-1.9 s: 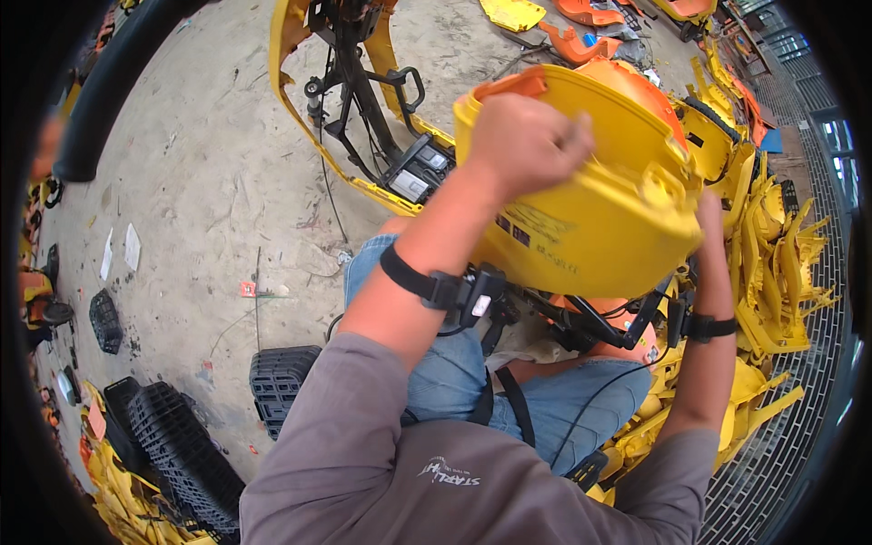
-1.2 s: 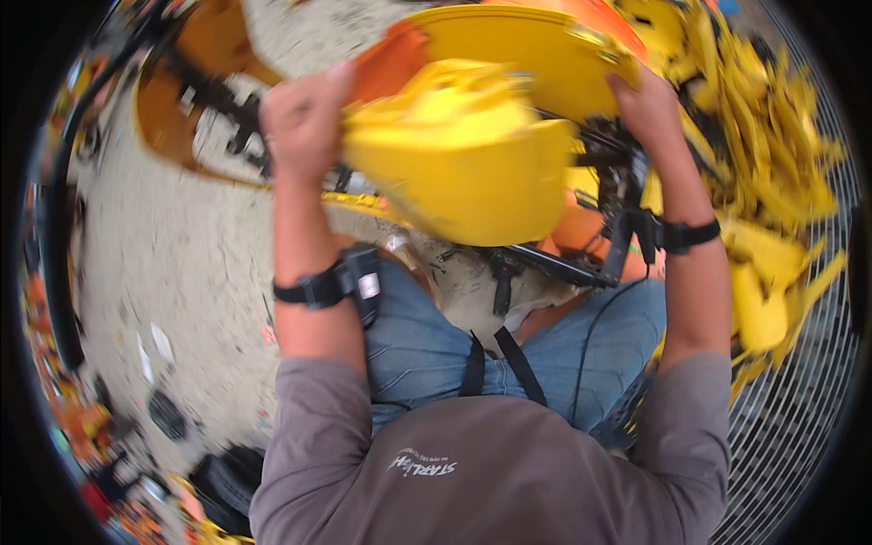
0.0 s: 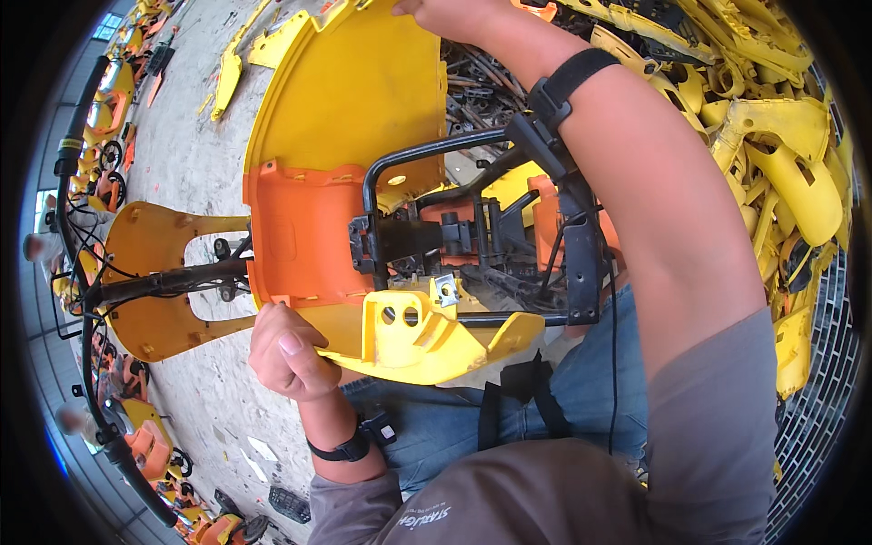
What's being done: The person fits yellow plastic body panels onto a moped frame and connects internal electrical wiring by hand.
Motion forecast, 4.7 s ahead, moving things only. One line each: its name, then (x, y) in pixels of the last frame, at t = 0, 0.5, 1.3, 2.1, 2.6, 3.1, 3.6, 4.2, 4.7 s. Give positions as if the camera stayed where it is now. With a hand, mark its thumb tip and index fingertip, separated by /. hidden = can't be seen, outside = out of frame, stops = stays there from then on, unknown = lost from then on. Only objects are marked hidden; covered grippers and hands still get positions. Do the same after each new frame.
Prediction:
yellow and orange plastic body shell: (334, 218) (306, 238) (268, 251) (228, 162) (214, 114) (248, 144) (364, 91) (410, 86) (339, 245)
left hand: (292, 328)/(318, 342) (247, 357)/(280, 361) (163, 310)/(162, 314) (91, 194)/(78, 200) (68, 214)/(61, 222) (128, 187)/(125, 209) (302, 104)/(259, 84) (360, 88)/(339, 49) (295, 259)/(281, 229)
right hand: (403, 2)/outside (301, 52)/(296, 48) (349, 269)/(349, 201) (485, 319)/(508, 298) (474, 323)/(494, 304) (484, 321)/(506, 306) (491, 316)/(510, 298) (484, 319)/(505, 300) (471, 318)/(482, 290)

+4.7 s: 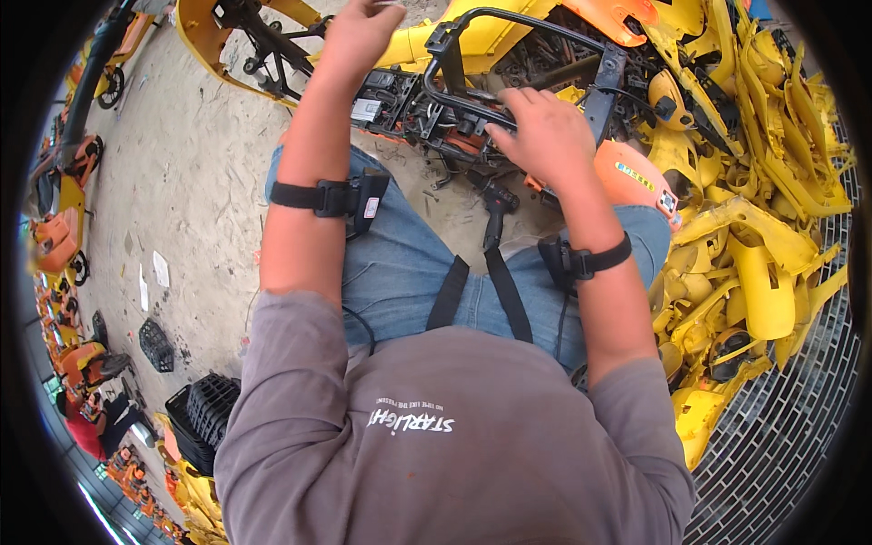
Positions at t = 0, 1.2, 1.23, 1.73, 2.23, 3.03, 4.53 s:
black cable with blue plug: hidden (440, 183) (439, 182) (443, 196) (438, 198) (436, 204) (427, 187)
left hand: (402, 9)/outside (326, 55)/(333, 53) (323, 56)/(330, 53) (356, 76)/(359, 78) (423, 159)/(428, 170) (423, 159)/(430, 161) (413, 146)/(423, 149)
right hand: (495, 121)/(514, 107) (463, 175)/(449, 183) (465, 173)/(451, 182) (466, 187)/(454, 194) (462, 189)/(450, 198) (463, 194)/(453, 199) (430, 193)/(425, 198)

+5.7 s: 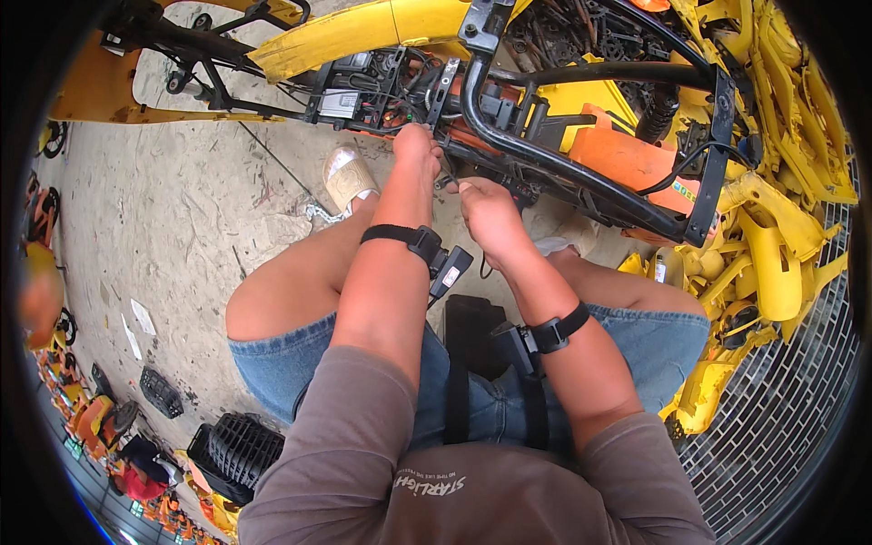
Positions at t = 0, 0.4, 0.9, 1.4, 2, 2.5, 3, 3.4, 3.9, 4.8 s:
black cable with blue plug: (451, 177) (445, 190) (455, 185) (453, 190) (476, 209) (486, 217) (520, 208) (492, 182) (469, 166) (462, 158)
left hand: (419, 126)/(425, 125) (417, 125)/(422, 123) (422, 126)/(427, 121) (424, 128)/(428, 125) (454, 134)/(457, 137) (432, 146)/(440, 146) (461, 151)/(468, 149) (423, 123)/(419, 117) (414, 123)/(415, 117) (433, 114)/(433, 121)
right hand: (463, 187)/(449, 195) (456, 194)/(450, 201) (462, 192)/(453, 196) (462, 199)/(450, 206) (486, 227)/(476, 231) (509, 240)/(505, 236) (551, 241)/(547, 233) (512, 211)/(509, 206) (487, 187)/(486, 183) (485, 168)/(488, 164)

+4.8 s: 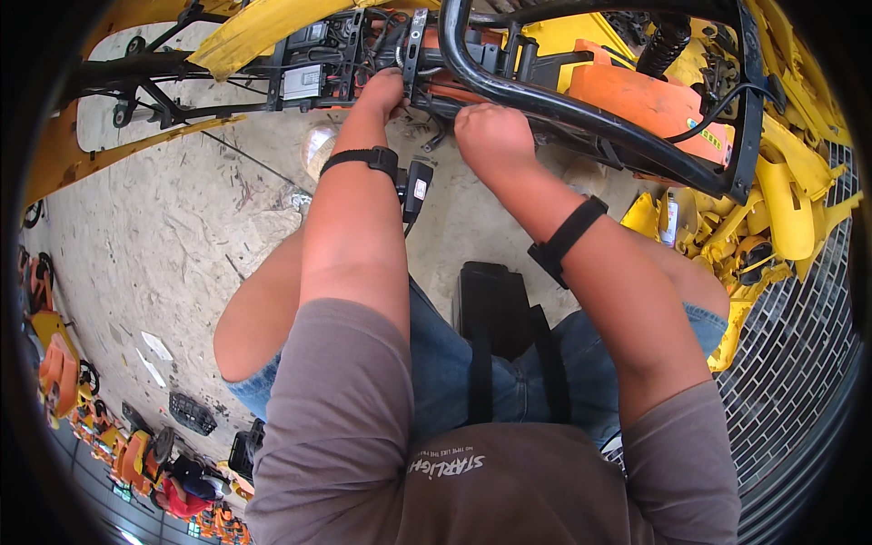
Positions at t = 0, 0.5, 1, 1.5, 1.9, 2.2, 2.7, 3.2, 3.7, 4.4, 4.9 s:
black cable with blue plug: (448, 117) (469, 150) (486, 180) (459, 152) (462, 160) (450, 122) (438, 125) (454, 149) (469, 173) hidden hidden
black harness lead with connector: hidden hidden (330, 57) (372, 63) (384, 64) (333, 50) (286, 55) (258, 40) outside outside (276, 1)
left hand: (407, 73)/(409, 80) (401, 76)/(398, 72) (331, 56)/(328, 50) (382, 63)/(370, 56) (388, 66)/(380, 61) (329, 50)/(323, 53) (286, 50)/(278, 52) (254, 37)/(254, 38) outside outside outside
right hand: (476, 125)/(478, 119) (473, 114)/(474, 111) (494, 197)/(497, 185) (486, 165)/(483, 163) (493, 174)/(493, 176) (472, 146)/(468, 130) (458, 158)/(449, 144) (447, 115)/(448, 109) (460, 176)/(462, 170) (463, 104)/(469, 93) (437, 136)/(432, 107)

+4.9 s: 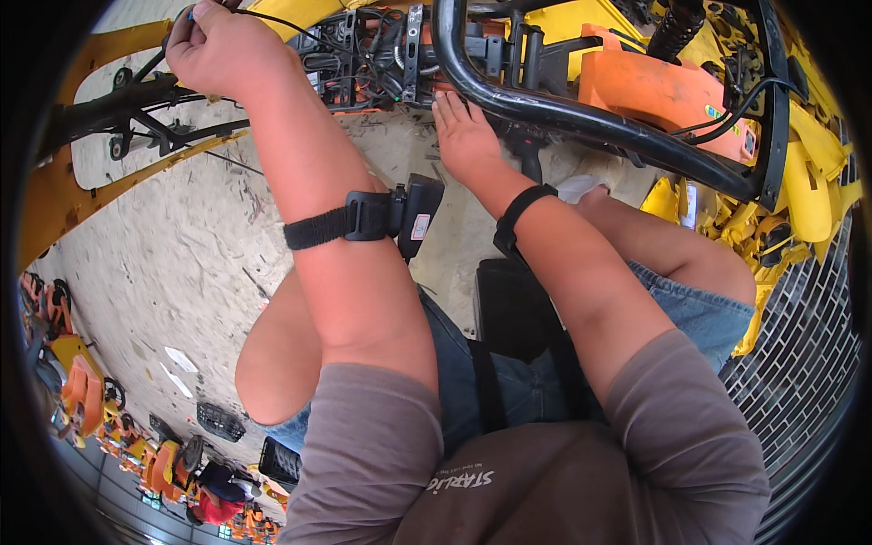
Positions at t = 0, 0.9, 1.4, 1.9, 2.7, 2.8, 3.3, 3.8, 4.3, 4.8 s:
black cable with blue plug: hidden hidden hidden (466, 122) (467, 162) (467, 161) (489, 160) (474, 177) (424, 104) (456, 135)
black harness lead with connector: (259, 15) (280, 13) (306, 33) (385, 64) hidden hidden hidden hidden (380, 64) (369, 44)
left hand: (200, 11)/(200, 10) outside (318, 29)/(281, 28) (381, 65)/(386, 82) (378, 96)/(379, 99) (374, 104)/(373, 106) (364, 100)/(361, 101) (386, 60)/(378, 65) (390, 52)/(383, 62) (367, 31)/(378, 35)
right hand: (447, 135)/(440, 105) (524, 138)/(514, 102) (524, 136)/(512, 102) (446, 133)/(434, 125) (490, 132)/(474, 136) (489, 133)/(473, 136) (510, 174)/(498, 166) (492, 202)/(482, 188) (425, 111)/(425, 103) (457, 126)/(456, 111)

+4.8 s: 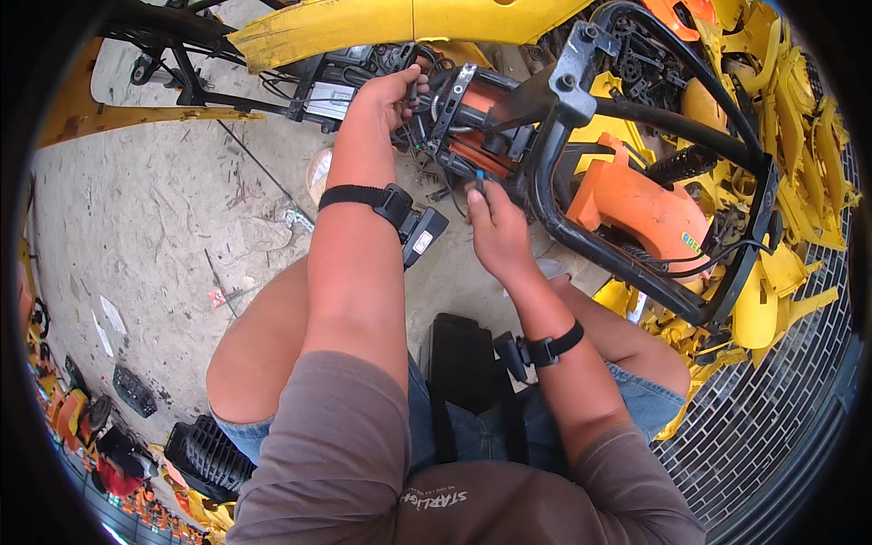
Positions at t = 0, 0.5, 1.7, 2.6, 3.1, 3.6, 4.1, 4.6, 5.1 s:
black cable with blue plug: (466, 202) (438, 102) (436, 103) (434, 100) (430, 100) (433, 102) (430, 102) (418, 189) hidden
black harness lead with connector: (413, 82) (425, 83) (422, 91) (427, 89) (423, 89) (426, 91) (421, 91) (403, 100) (409, 84)
left hand: (416, 68)/(424, 76) (429, 78)/(441, 75) (419, 83)/(437, 81) (422, 82)/(434, 80) (421, 84)/(433, 83) (421, 87)/(433, 86) (419, 88)/(432, 86) (394, 72)/(403, 73) (400, 93)/(397, 90)
right hand: (472, 194)/(472, 179) (443, 111)/(446, 107) (437, 115)/(433, 122) (435, 104)/(431, 117) (432, 105)/(432, 118) (437, 107)/(429, 121) (430, 108)/(422, 118) (436, 173)/(438, 181) (419, 70)/(417, 52)

